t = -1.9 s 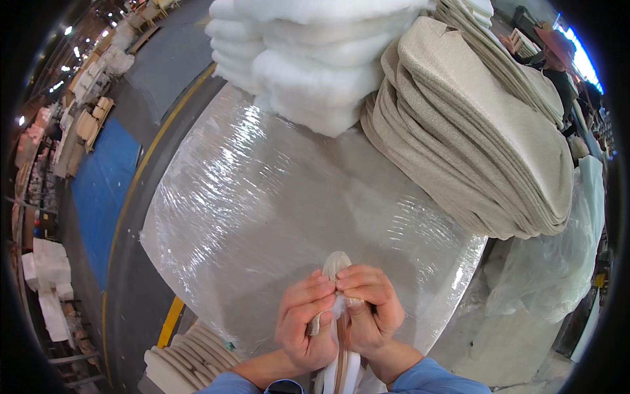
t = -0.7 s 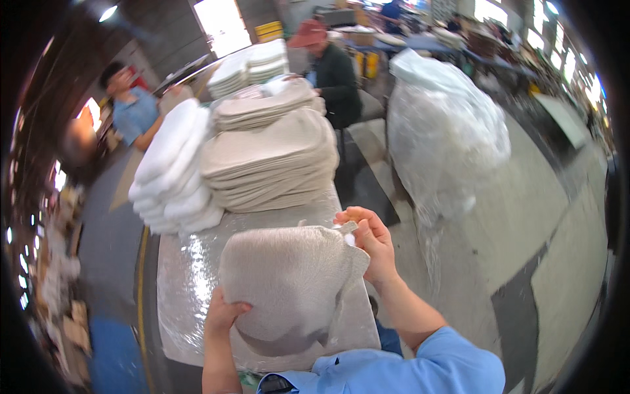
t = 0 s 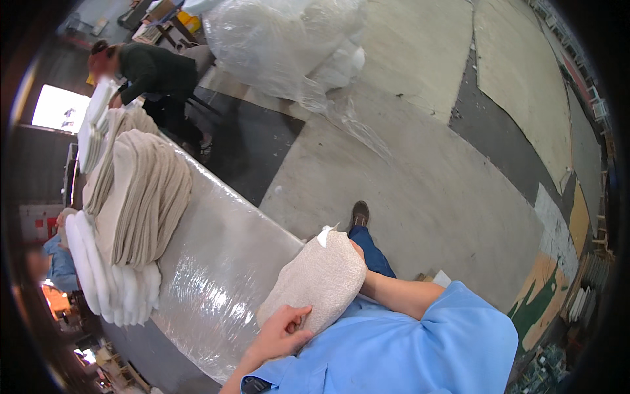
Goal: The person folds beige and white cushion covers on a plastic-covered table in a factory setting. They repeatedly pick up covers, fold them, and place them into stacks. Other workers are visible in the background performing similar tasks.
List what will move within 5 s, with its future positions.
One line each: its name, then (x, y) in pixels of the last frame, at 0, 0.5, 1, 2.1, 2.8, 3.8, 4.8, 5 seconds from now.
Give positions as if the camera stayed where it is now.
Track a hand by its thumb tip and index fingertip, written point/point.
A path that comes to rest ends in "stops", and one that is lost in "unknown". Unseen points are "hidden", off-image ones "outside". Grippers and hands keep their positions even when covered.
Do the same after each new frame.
beige fabric-covered cushion panel: (315, 283) (335, 287) (339, 285) (350, 282) (353, 280) (342, 284) (273, 274) (256, 273)
left hand: (309, 330)/(306, 312) (355, 223)/(343, 232) (357, 230)/(348, 236) (336, 223)/(334, 232) (335, 224)/(334, 232) (328, 222)/(326, 233) (243, 288)/(228, 283) (225, 267)/(230, 263)
right hand: (336, 241)/(329, 240) (348, 256)/(343, 251) (348, 245)/(339, 249) (347, 236)/(342, 246) (340, 227)/(338, 241) (335, 238)/(337, 246) (311, 206)/(299, 226) (266, 199)/(255, 221)

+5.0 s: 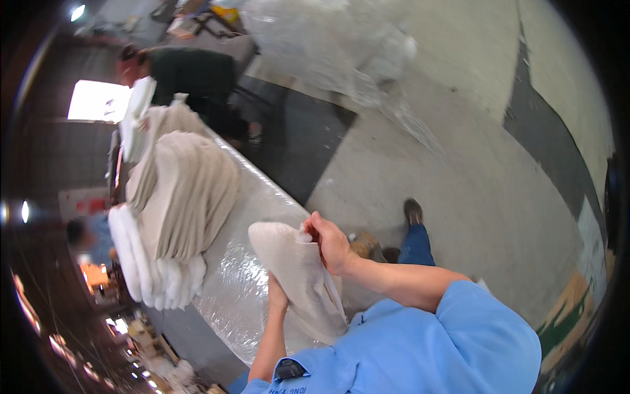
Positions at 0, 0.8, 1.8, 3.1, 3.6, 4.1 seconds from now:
small tuft of white batting: hidden hidden hidden (205, 212) (254, 255) (296, 369)
left hand: (270, 267)/(275, 262) (251, 258)/(247, 248) (261, 256)/(249, 247) (242, 262)/(246, 244) (250, 261)/(245, 250) (291, 366)/(287, 365)
right hand: (315, 209)/(304, 231) (252, 239)/(249, 230) (238, 226)/(233, 223) (203, 210)/(203, 212) (261, 273)/(232, 250) (271, 257)/(245, 238)

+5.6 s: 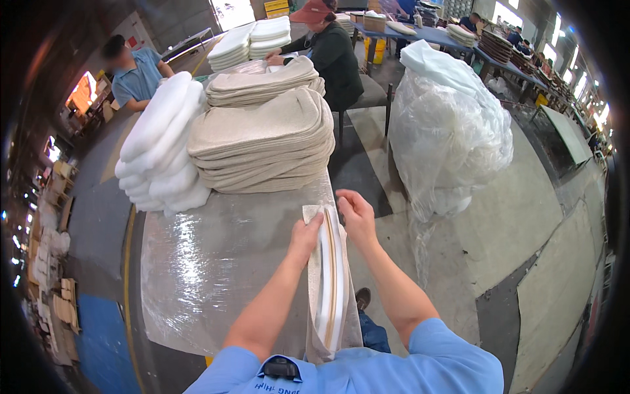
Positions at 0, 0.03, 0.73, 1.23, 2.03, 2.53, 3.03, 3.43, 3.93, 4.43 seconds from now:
beige fabric-covered cushion panel: (329, 281) (330, 277) (330, 279) (320, 254) (293, 232) (289, 236) (305, 245) (305, 234) stops
left hand: (319, 212)/(316, 210) (320, 209)/(316, 207) (313, 215)/(314, 207) (313, 226)/(312, 218) (285, 223)/(287, 223) (283, 229)/(281, 220) (301, 217)/(301, 221) (314, 234)/(313, 231) (316, 238)/(314, 233) (309, 235)/(308, 231)
right hand: (334, 203)/(330, 199) (335, 192)/(331, 188) (323, 204)/(321, 205) (318, 214)/(319, 211) (290, 221)/(291, 216) (287, 226)/(286, 218) (295, 200)/(288, 221) (294, 199)/(290, 222) (292, 207)/(287, 218) (302, 194)/(288, 212)

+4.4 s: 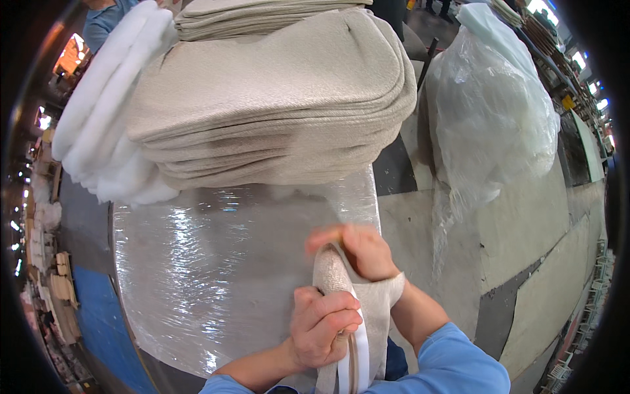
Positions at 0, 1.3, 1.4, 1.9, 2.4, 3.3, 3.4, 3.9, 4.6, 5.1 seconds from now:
beige fabric-covered cushion panel: (349, 323) (336, 345) (338, 338) (337, 332) (328, 335) (337, 338) (332, 335) (325, 329) outside outside
left hand: (355, 319)/(356, 318) (344, 322)/(342, 321) (332, 314)/(324, 299) (314, 280)/(310, 266) (314, 305)/(315, 299) (321, 318)/(322, 304) (317, 317)/(318, 302) (297, 302)/(309, 271) outside/(279, 343) (377, 388)/(363, 371)
right hand: (342, 225)/(312, 250) (321, 287)/(277, 281) (355, 257)/(307, 225) (326, 271)/(330, 266) (324, 298)/(332, 297) (339, 282)/(314, 266) (337, 314)/(320, 280) (352, 257)/(331, 253) (390, 391)/(362, 307) outside

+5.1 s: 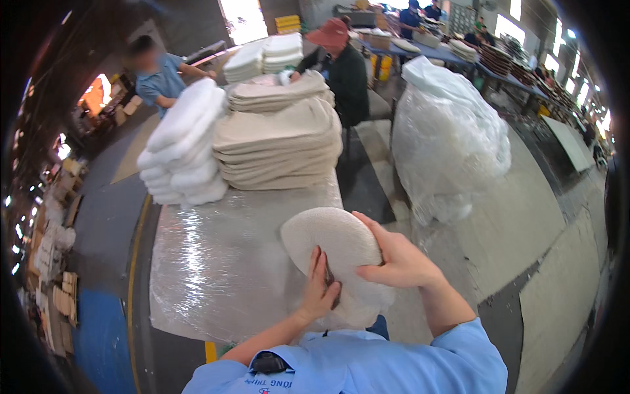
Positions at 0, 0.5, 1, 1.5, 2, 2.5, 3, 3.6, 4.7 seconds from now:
beige fabric-covered cushion panel: (337, 261) (332, 273) (305, 291) (295, 274) (316, 261) (337, 267) (330, 271) (339, 277) (350, 296)
left hand: (340, 282)/(322, 250) (233, 241)/(252, 252) (220, 297)/(243, 296) (258, 242)/(264, 239) (302, 251)/(316, 254) (334, 248)/(337, 240) (336, 256)/(338, 256) (341, 236)/(344, 235) (348, 265)/(337, 263)
right hand: (362, 274)/(353, 220) (394, 295)/(391, 267) (377, 276)/(363, 283) (314, 286)/(312, 275) (321, 271)/(328, 250) (359, 247)/(352, 240) (350, 254)/(342, 248) (366, 230)/(355, 225) (370, 247)/(358, 260)

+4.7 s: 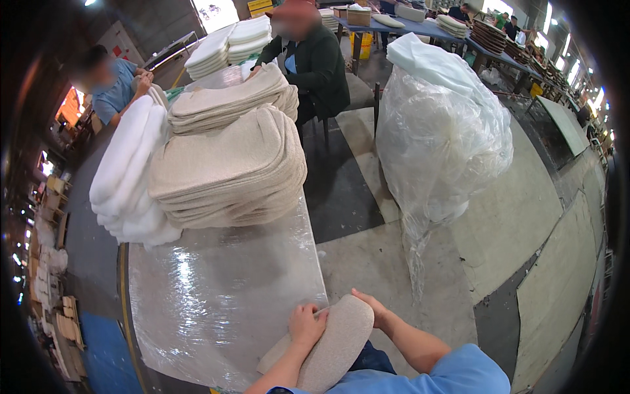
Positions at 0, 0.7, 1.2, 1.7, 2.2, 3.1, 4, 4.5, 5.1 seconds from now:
beige fabric-covered cushion panel: (330, 345) (336, 342) (342, 338) (316, 348) (290, 307) (273, 333) (254, 364) outside outside
left hand: (326, 312)/(315, 307) (322, 304)/(318, 304) (324, 300)/(321, 300) (254, 389)/(252, 381) (253, 351)/(263, 344) (279, 363)/(229, 331) (295, 393)/outside (201, 372)/(216, 341) (206, 386)/(234, 383)
right hand: (352, 289)/(339, 301) (334, 300)/(330, 309) (330, 305)/(333, 306) (357, 287)/(344, 294) (297, 220)/(297, 232) (256, 241)/(259, 240) (239, 295)/(221, 293) (242, 376)/(193, 316) outside/(171, 374)

